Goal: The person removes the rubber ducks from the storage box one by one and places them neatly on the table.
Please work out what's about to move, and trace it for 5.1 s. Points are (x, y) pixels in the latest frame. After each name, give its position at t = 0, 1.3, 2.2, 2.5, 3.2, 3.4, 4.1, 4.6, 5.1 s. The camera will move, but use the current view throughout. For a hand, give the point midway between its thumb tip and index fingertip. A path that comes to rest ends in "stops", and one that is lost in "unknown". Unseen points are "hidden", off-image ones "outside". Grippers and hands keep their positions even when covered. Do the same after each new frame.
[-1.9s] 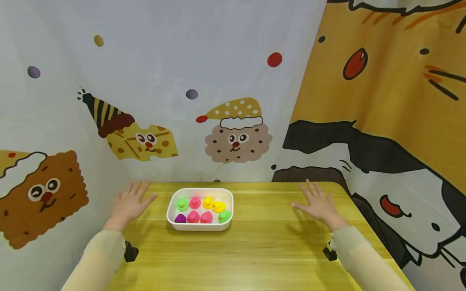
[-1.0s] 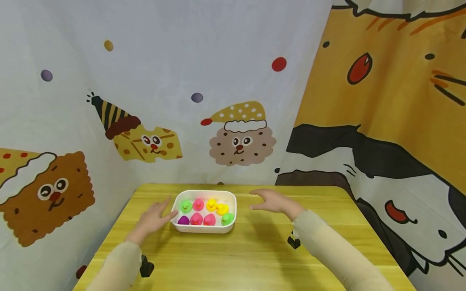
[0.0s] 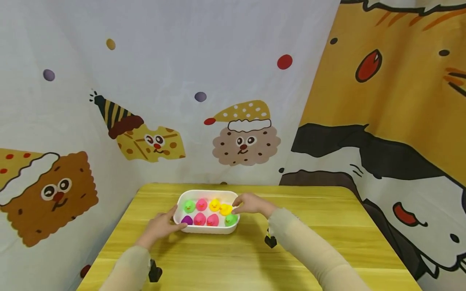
green rubber duck: (231, 220) (230, 220) (229, 217) (228, 212) (232, 207) (233, 206) (243, 201) (252, 201) (257, 199)
right hand: (233, 211) (230, 221) (229, 217) (229, 212) (232, 208) (234, 207) (244, 202) (253, 201) (259, 201)

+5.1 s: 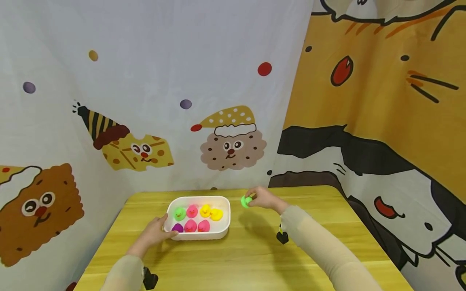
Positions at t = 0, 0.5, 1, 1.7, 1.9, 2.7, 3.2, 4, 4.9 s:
green rubber duck: (246, 201) (250, 203) (252, 206) (251, 216) stops
right hand: (248, 203) (251, 206) (253, 208) (253, 217) (252, 218) (251, 217) (249, 210) (227, 201) (214, 206)

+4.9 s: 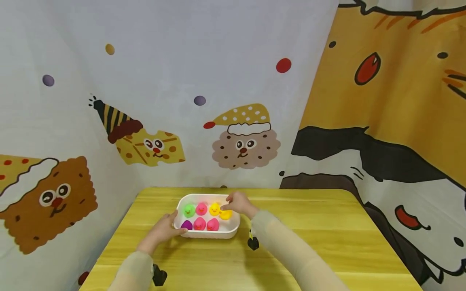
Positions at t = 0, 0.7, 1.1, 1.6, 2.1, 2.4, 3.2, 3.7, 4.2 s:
yellow rubber duck: (226, 214) (225, 214) (225, 214) (224, 215) (224, 214) (224, 212) (230, 208) (235, 206) (244, 205)
right hand: (224, 206) (222, 213) (223, 214) (223, 215) (223, 214) (223, 211) (228, 206) (234, 205) (244, 204)

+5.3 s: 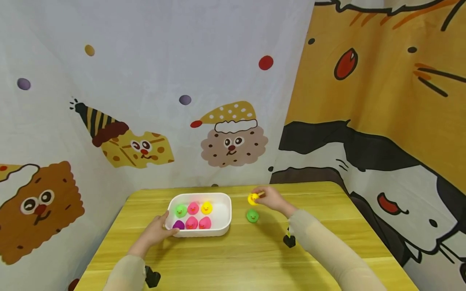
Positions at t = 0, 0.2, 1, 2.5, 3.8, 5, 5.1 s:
yellow rubber duck: (253, 199) (257, 199) (269, 205) (267, 216) stops
right hand: (255, 198) (259, 198) (271, 206) (270, 216) (259, 206) (220, 207) (217, 209)

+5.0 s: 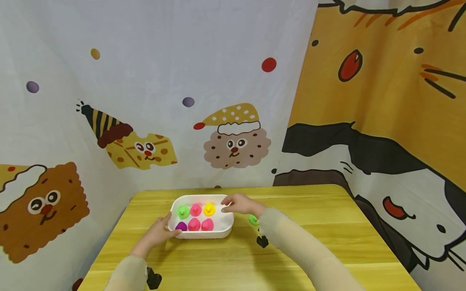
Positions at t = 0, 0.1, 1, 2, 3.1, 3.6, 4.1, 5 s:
pink rubber duck: (207, 225) (207, 225) (207, 225) (208, 225) (211, 220) (212, 218) (215, 217) (228, 209)
right hand: (222, 209) (219, 210) (209, 216) (205, 226) (208, 220) (209, 218) (213, 217) (227, 208)

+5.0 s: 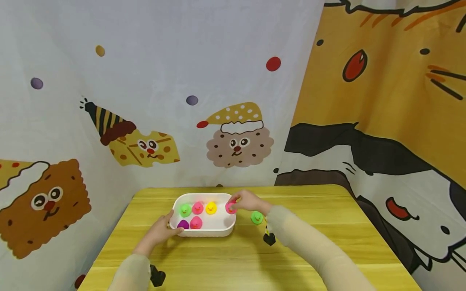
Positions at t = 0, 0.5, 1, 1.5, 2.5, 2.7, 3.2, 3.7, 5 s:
pink rubber duck: (231, 208) (239, 207) (248, 207) (257, 207) (270, 204) (272, 204) (280, 207) (286, 213) (286, 218)
right hand: (229, 207) (238, 206) (248, 206) (256, 206) (269, 203) (272, 204) (279, 206) (285, 211) (287, 218)

